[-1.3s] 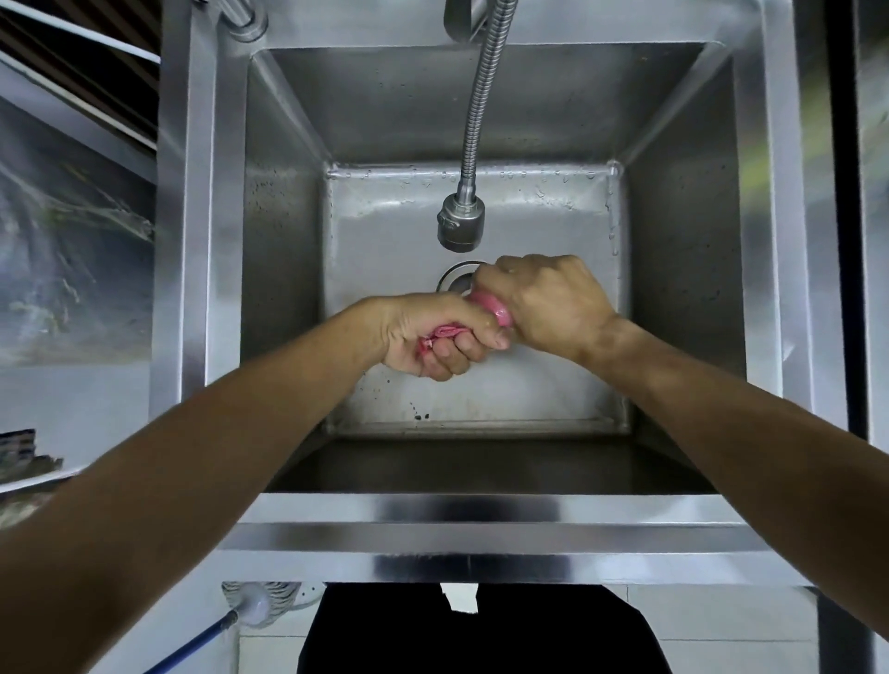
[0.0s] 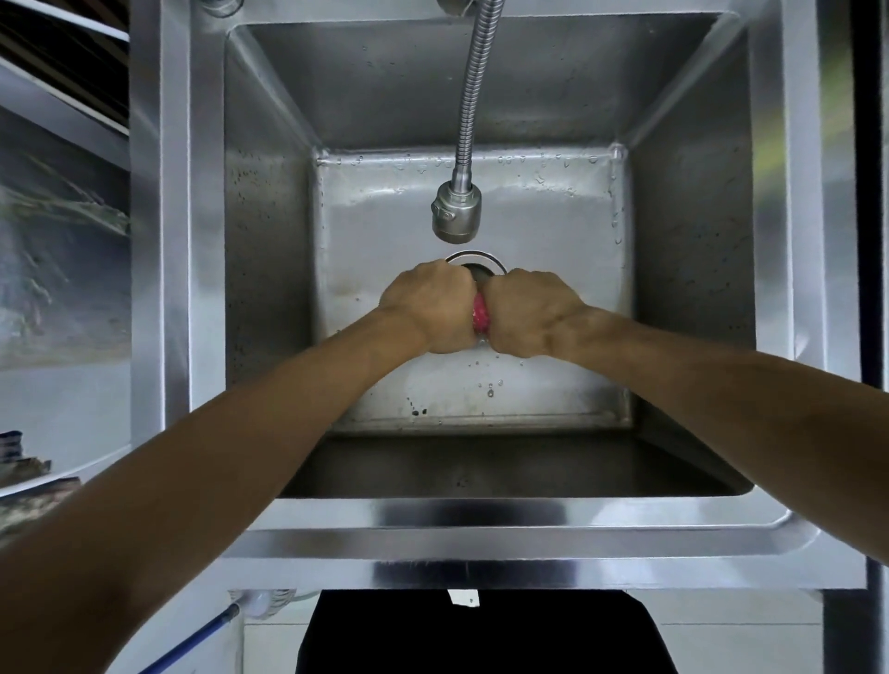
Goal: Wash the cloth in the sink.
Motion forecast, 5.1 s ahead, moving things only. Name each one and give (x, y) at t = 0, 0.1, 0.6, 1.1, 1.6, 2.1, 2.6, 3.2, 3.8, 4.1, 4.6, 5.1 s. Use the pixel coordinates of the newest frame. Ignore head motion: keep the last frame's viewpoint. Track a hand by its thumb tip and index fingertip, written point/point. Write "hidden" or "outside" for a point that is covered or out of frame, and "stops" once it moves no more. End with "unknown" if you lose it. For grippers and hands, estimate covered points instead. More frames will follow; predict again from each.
pink cloth: (481, 313) (479, 314) (463, 315) (474, 314) (476, 315) (474, 322) (472, 319) (471, 312) (470, 301) (497, 294) (469, 308) (491, 346)
left hand: (470, 325)/(461, 310) (476, 333)/(459, 319) (462, 357)/(460, 350) (427, 282)/(450, 277) (439, 312)/(448, 310) (439, 331)/(435, 326) (436, 336)/(432, 329) (441, 336)/(435, 322) (448, 269)/(454, 292) (438, 263)/(425, 307) (458, 303)/(445, 276) (468, 332)/(439, 275)
right hand: (502, 321)/(489, 303) (499, 317)/(484, 291) (473, 333)/(466, 292) (460, 368)/(476, 351) (484, 332)/(491, 330) (486, 334)/(492, 334) (483, 332)/(488, 331) (485, 326)/(488, 317) (493, 305)/(485, 277) (536, 256)/(514, 260) (486, 322)/(477, 289) (513, 322)/(521, 292)

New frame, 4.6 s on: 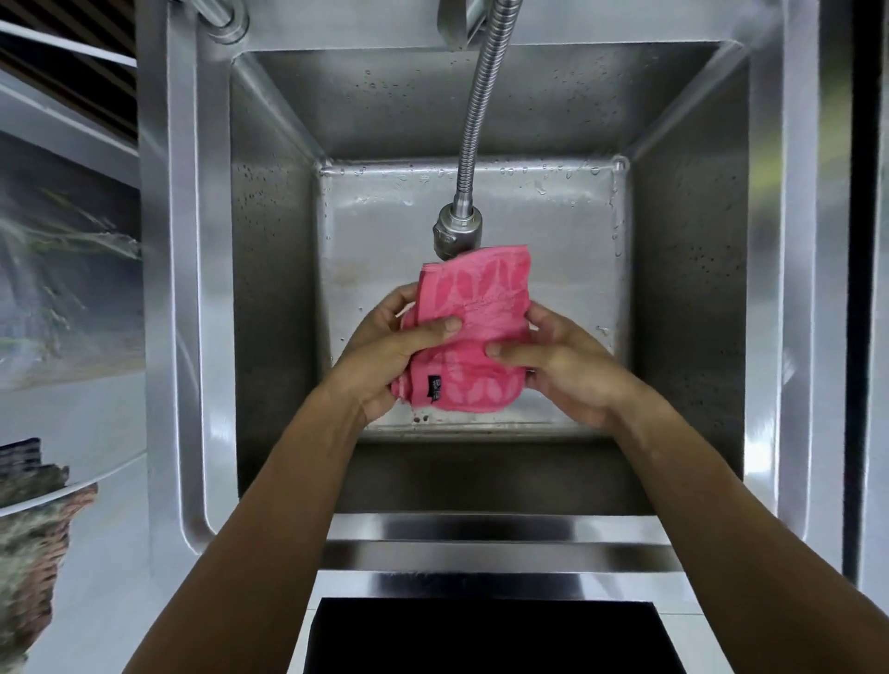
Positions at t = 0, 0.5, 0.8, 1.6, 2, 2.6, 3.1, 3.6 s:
pink cloth: (469, 329) (490, 367) (505, 348) (688, 505) hidden outside outside outside
left hand: (459, 327)/(446, 296) (467, 355)/(440, 299) (463, 357)/(498, 298) (645, 478)/(820, 378) unknown
right hand: (485, 345)/(477, 310) (511, 344)/(520, 314) (538, 376)/(588, 298) (768, 512)/(791, 486) unknown

